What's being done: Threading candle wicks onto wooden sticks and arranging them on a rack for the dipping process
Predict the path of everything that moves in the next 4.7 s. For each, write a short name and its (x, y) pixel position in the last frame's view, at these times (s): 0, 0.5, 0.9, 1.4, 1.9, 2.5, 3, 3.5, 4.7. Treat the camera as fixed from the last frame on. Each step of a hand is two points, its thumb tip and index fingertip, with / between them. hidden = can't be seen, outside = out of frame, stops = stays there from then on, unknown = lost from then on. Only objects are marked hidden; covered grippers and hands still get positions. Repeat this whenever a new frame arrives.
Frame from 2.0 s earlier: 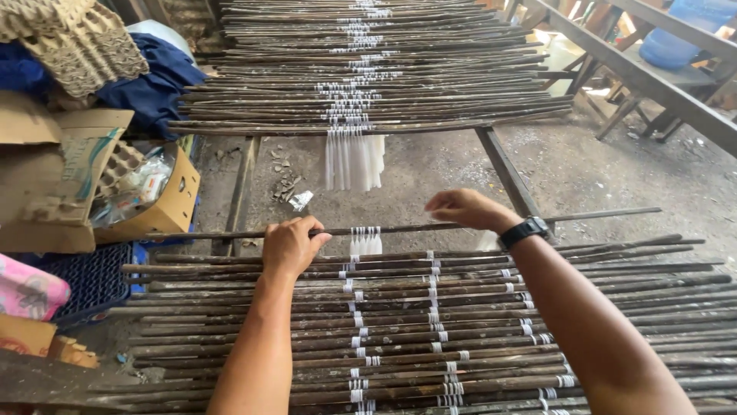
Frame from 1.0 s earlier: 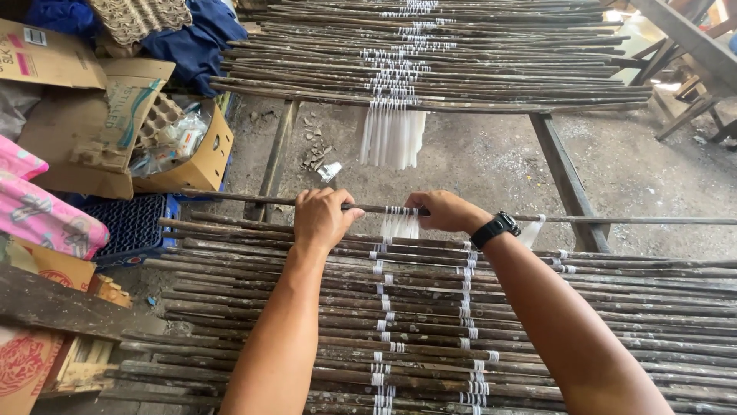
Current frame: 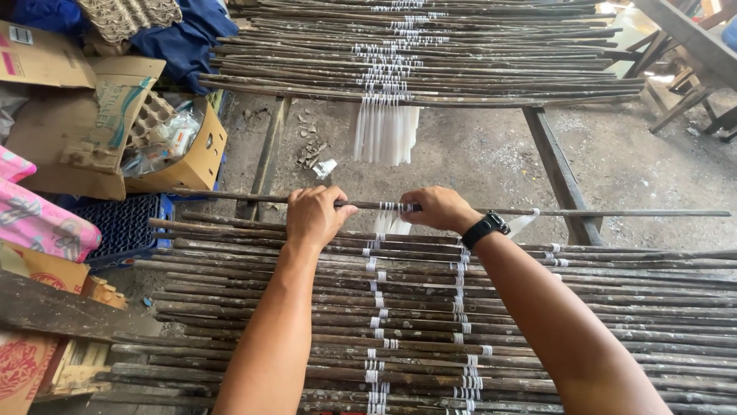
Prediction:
right hand: (398, 219)/(404, 211) (394, 223)/(404, 216) (393, 219)/(399, 207) (403, 220)/(400, 209) (407, 218)/(403, 202) (453, 217)/(452, 212) (436, 209)/(438, 210) (454, 206)/(447, 205) (455, 210)/(447, 209)

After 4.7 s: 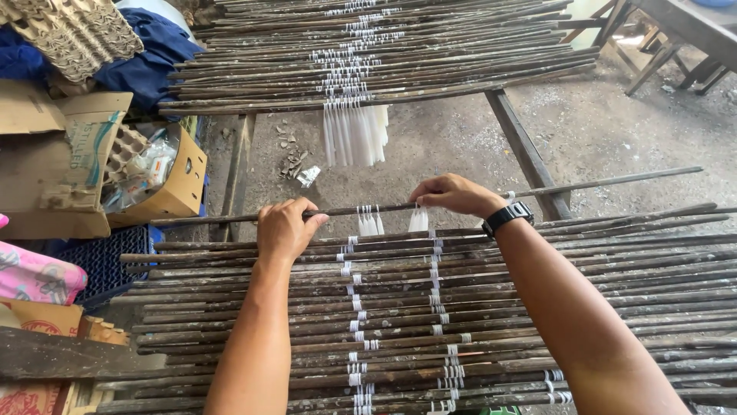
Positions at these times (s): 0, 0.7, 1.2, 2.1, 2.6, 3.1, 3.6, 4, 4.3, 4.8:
wooden stick with white wicks: (419, 205) (418, 207) (424, 206) (406, 208) (416, 208) (421, 225) (421, 229) (421, 229) (421, 229) hidden
wooden stick with white wicks: (373, 101) (373, 101) (373, 101) (373, 101) (373, 101) (373, 101) (373, 101) (373, 101) (371, 105) (379, 166)
left hand: (323, 217)/(315, 213) (324, 218)/(315, 214) (327, 214)/(316, 215) (327, 215)/(314, 215) (329, 214)/(318, 216) (334, 214)/(318, 223) (335, 222)/(323, 228) (335, 218)/(319, 225) (330, 217)/(318, 224) (316, 203)/(305, 188)
right hand: (419, 203)/(412, 203) (418, 204)/(421, 207) (391, 218)/(393, 212) (362, 216)/(364, 209) (516, 204)/(512, 200) (536, 233)/(529, 223) (430, 168)/(428, 156) (369, 131)/(369, 100) (375, 134)/(372, 103) (389, 166)/(394, 159)

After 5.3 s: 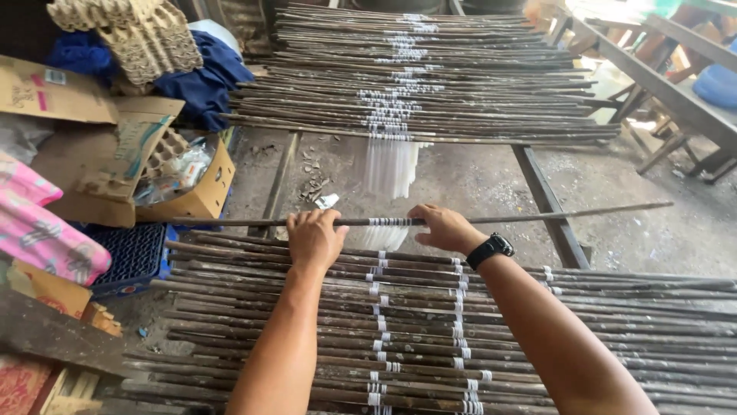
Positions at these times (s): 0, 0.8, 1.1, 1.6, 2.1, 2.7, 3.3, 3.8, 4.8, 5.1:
right hand: (416, 239)/(412, 219) (442, 235)/(442, 225) (445, 237)/(440, 228) (435, 244)/(440, 237) (440, 239)/(437, 232) (443, 238)/(431, 228) (392, 235)/(398, 227) (424, 236)/(427, 231) (424, 227)/(422, 226) (398, 230)/(395, 226)

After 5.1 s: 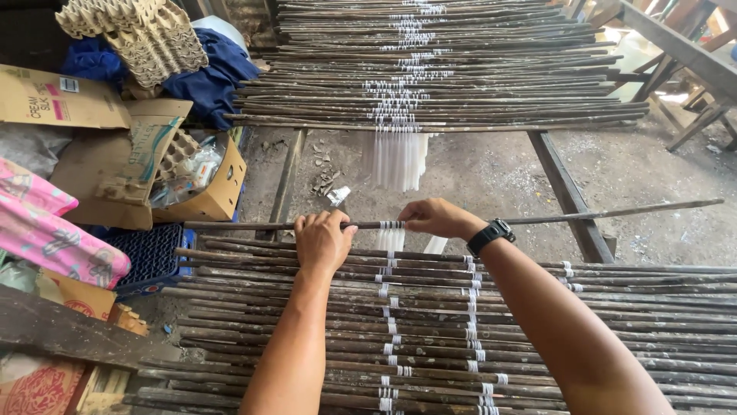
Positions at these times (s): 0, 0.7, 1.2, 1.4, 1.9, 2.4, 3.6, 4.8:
right hand: (405, 228)/(402, 223) (522, 236)/(515, 227) (524, 236)/(517, 225) (461, 233)/(451, 219) (407, 248)/(401, 234) (409, 244)/(410, 234) (421, 241)/(424, 233) (437, 232)/(440, 231)

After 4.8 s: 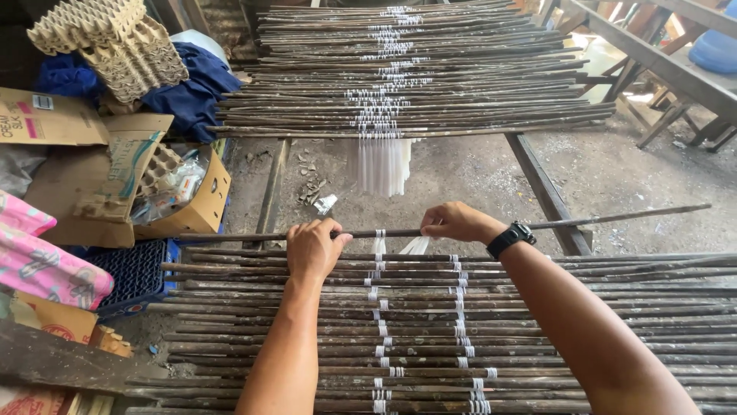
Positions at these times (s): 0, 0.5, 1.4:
wooden stick with white wicks: (435, 232) (442, 238) (451, 247)
left hand: (347, 238)/(339, 233) (351, 239)/(346, 234) (380, 247)/(387, 231)
right hand: (421, 233)/(425, 232) (449, 237)/(457, 242) (464, 242)/(464, 244)

